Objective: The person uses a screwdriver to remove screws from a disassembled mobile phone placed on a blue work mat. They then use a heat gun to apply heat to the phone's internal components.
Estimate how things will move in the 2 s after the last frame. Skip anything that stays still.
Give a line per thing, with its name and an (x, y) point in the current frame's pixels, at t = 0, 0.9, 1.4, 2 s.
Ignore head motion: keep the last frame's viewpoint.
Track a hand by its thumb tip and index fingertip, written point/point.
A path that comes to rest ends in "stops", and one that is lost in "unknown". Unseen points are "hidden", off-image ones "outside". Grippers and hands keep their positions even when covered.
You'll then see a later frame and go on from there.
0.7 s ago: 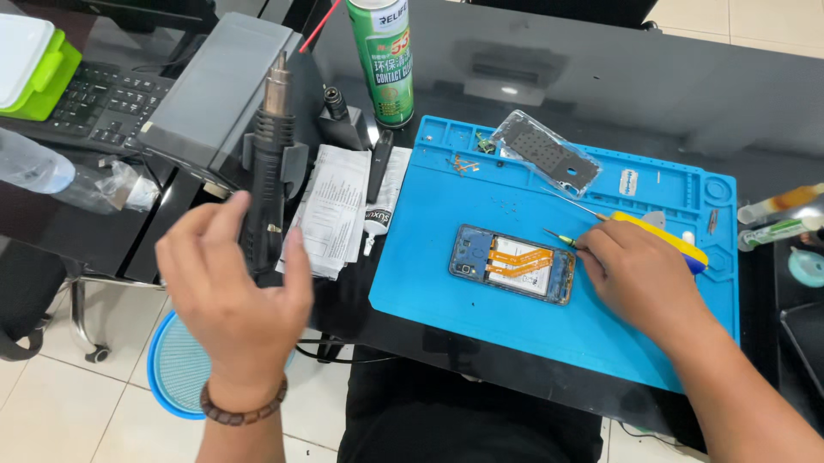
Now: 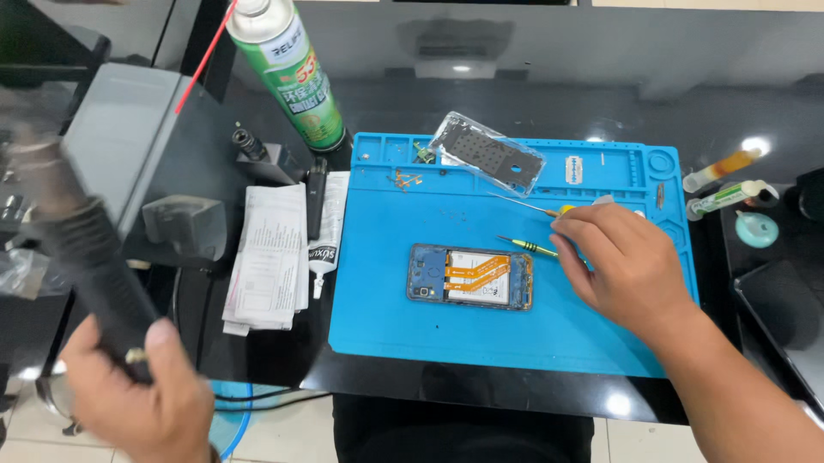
black heat gun: (88, 257) (689, 390) (654, 378) (645, 370)
left hand: (154, 327)/(109, 316) (429, 298)/(412, 267) (426, 291)/(413, 263) (423, 289)/(412, 263)
right hand: (553, 236)/(557, 227) (654, 382)/(682, 357) (605, 367)/(643, 354) (600, 362)/(635, 349)

